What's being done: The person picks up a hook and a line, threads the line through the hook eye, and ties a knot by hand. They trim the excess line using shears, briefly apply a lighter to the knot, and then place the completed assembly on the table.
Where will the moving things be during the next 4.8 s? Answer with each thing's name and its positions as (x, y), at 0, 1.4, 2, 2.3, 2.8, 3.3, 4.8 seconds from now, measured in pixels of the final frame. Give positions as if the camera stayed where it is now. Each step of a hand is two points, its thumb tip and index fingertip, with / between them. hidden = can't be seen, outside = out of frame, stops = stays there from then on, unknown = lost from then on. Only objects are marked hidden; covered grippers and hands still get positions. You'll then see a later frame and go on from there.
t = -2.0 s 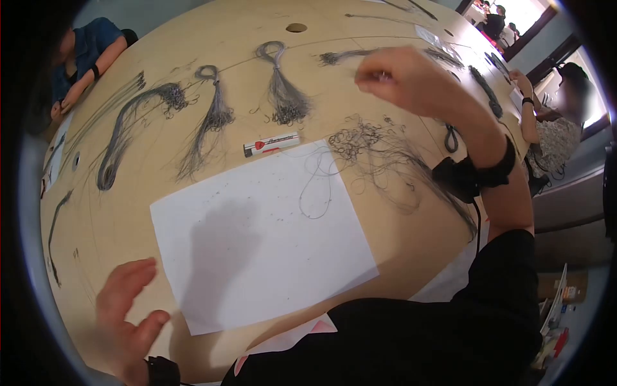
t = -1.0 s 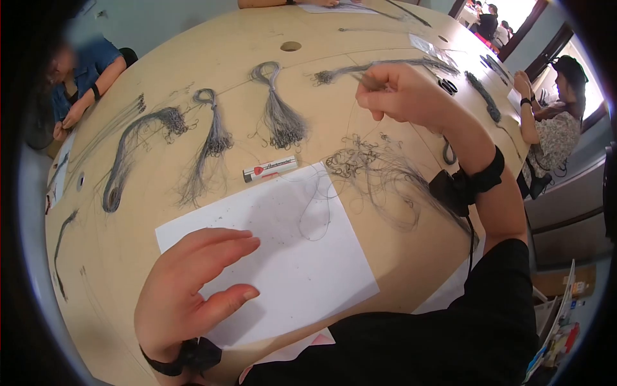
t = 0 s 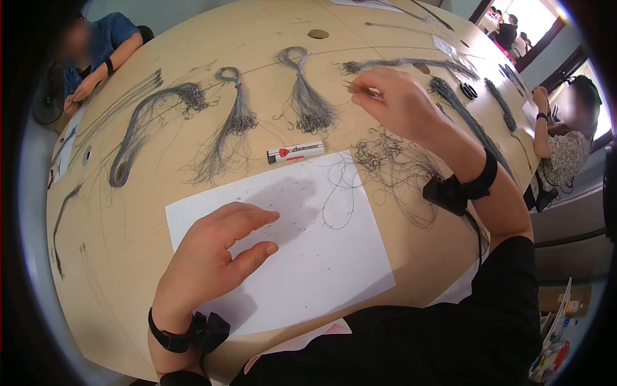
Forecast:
pink thread shears: (371, 92) (378, 128) (372, 131) (382, 128) (380, 125) (372, 128) (379, 117)
right hand: (358, 98)/(359, 91) (372, 136)/(373, 137) (372, 135)/(371, 132) (375, 135)/(377, 134) (373, 136)/(373, 136) (374, 132)/(365, 126) (370, 132)/(376, 137)

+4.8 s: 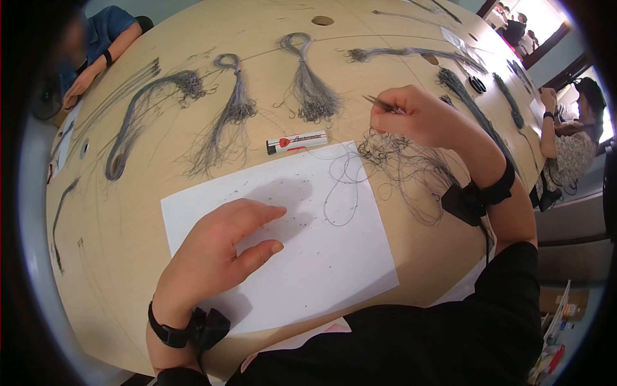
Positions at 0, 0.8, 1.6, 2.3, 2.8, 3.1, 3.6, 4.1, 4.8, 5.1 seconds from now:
pink thread shears: (388, 107) (389, 109) (390, 126) (390, 153) (407, 107) (410, 103) (335, 120) (318, 136) (328, 111) (325, 121)
fishing hook with thin line: (372, 127) (379, 137) (355, 155) (352, 151) (321, 140) (303, 143) (266, 143) (262, 148) (261, 136) (264, 144)
left hand: (274, 251)/(279, 218) (292, 243)/(304, 216) (356, 162)/(354, 167) (349, 158)/(346, 165) (315, 145)/(315, 145) (293, 143)/(295, 143) (257, 153)/(257, 148) (255, 155)/(260, 159) (265, 154)/(269, 144) (252, 148)/(257, 141)
right hand: (377, 123)/(384, 128) (382, 130)/(388, 136) (368, 146)/(372, 152) (379, 153)/(371, 141) (411, 112)/(408, 103) (391, 105)/(386, 95) (289, 146)/(288, 136) (284, 149)/(279, 141) (279, 140)/(286, 142) (279, 147)/(285, 149)

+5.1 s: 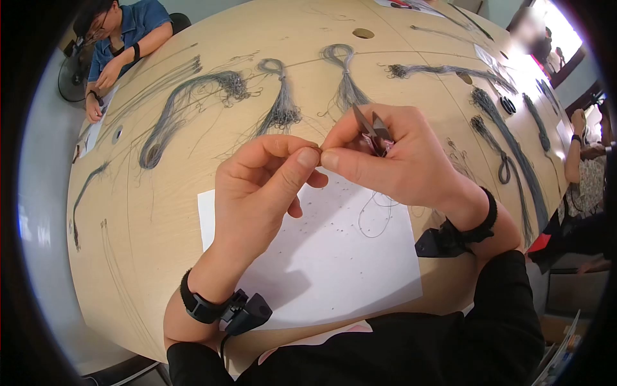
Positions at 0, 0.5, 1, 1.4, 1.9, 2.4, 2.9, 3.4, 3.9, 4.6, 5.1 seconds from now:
pink thread shears: (378, 138) (354, 189) (362, 169) (372, 149) (379, 165) (375, 158) (373, 164) (375, 122) (369, 120) (346, 187) (344, 180)
fishing hook with thin line: (320, 152) (322, 166) (322, 166) (325, 157) (324, 158) (321, 162) (322, 163) (103, 103) (162, 148) (241, 198) (289, 190)
left hand: (309, 156)/(312, 149) (311, 163)/(318, 170) (310, 160)/(316, 171) (306, 153)/(320, 159) (317, 168)/(326, 166) (315, 172)/(324, 177) (315, 167)/(325, 170) (60, 148)/(70, 116) unknown
right hand: (335, 158)/(339, 159) (340, 193)/(348, 176) (341, 173)/(338, 166) (343, 163)/(344, 164) (346, 158)/(348, 157) (340, 179)/(346, 161) (338, 178)/(340, 156) (344, 135)/(338, 128) (355, 127)/(355, 125) (328, 213)/(319, 191) (311, 197)/(302, 182)

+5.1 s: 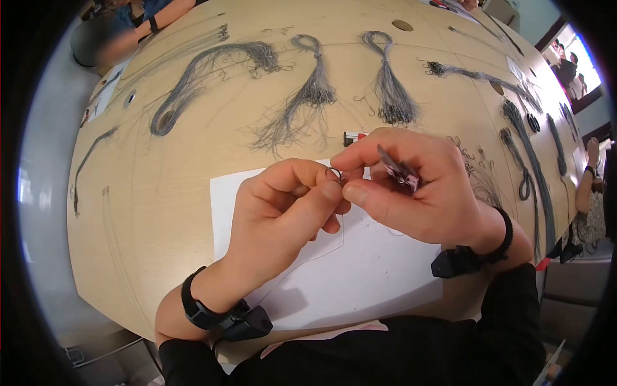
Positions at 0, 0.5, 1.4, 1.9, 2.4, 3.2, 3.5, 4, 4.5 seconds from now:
pink thread shears: (400, 174) (372, 202) (362, 191) (358, 192) (355, 192) (356, 190) (354, 188) (386, 160) (391, 155)
fishing hook with thin line: (335, 176) (337, 185) (324, 184) (327, 187) (326, 189) (320, 189) (323, 189) (330, 183) (346, 197)
left hand: (329, 185)/(335, 181) (335, 195)/(343, 192) (320, 195)/(332, 186) (326, 198)/(336, 187) (327, 198)/(337, 185) (319, 190)/(329, 180) (321, 188)/(331, 179) (328, 188)/(336, 191) (344, 206)/(351, 206)
right hand: (360, 187)/(350, 168) (356, 197)/(361, 181) (353, 212)/(327, 154) (353, 215)/(341, 174) (352, 216)/(352, 189) (354, 213)/(348, 184) (355, 210)/(349, 185) (369, 179)/(356, 152) (369, 180)/(358, 160)

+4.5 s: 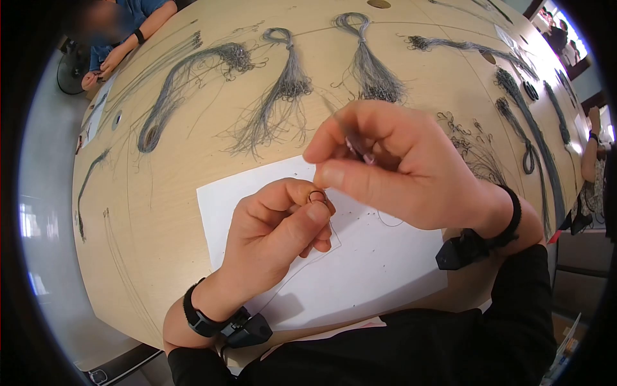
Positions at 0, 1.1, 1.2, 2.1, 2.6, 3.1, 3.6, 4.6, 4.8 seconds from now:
pink thread shears: (359, 145) (362, 170) (362, 167) (372, 156) (394, 195) stops
white and red lighter: (355, 127) (355, 127) (355, 127) (355, 127) (355, 127) (353, 96) (332, 143) (327, 170) (327, 171)
fishing hook with thin line: (317, 197) (317, 184) (318, 184) (307, 181) (309, 181) (278, 162) (264, 157) (287, 166) (287, 164)
left hand: (315, 207)/(325, 206) (312, 198)/(322, 197) (313, 197)/(322, 197) (305, 193)/(316, 192) (309, 191)/(317, 193) (274, 175)/(291, 173) (259, 170)/(274, 171) (284, 182)/(299, 182) (283, 180)/(296, 182)
right hand: (337, 176)/(322, 155) (339, 184)/(328, 153) (337, 184)/(328, 152) (378, 160)/(369, 135) (389, 175)/(391, 168) (369, 116)/(364, 104) (329, 119)/(319, 161) (311, 121)/(330, 194) (312, 123)/(333, 194)

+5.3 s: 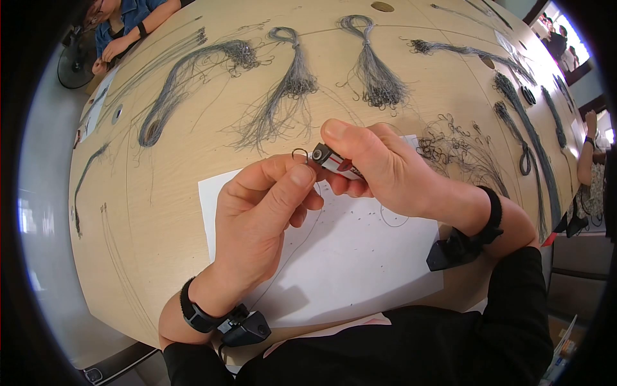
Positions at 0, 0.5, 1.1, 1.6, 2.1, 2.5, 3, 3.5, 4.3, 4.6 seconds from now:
white and red lighter: (339, 163) (339, 164) (359, 103) hidden hidden hidden hidden hidden (372, 121) (372, 121)
fishing hook with thin line: (301, 155) (302, 156) (306, 159) (317, 177) (318, 174) (319, 172) (319, 172) (321, 166) (294, 130) (144, 148)
left hand: (297, 170)/(309, 174) (297, 170)/(309, 172) (300, 171)/(311, 175) (316, 186)/(324, 180) (319, 190)/(331, 182) (322, 189)/(331, 175) (321, 185)/(323, 185) (321, 193)/(323, 177) (281, 146)/(298, 118) unknown
right hand: (329, 117)/(346, 188) (329, 118)/(348, 191) (353, 102)/(368, 101) (338, 162)/(333, 161) (330, 168)/(331, 167) (333, 167)/(330, 165) (331, 164)/(331, 164) (333, 158)/(330, 164) (310, 203)/(300, 181) (300, 213)/(295, 195)

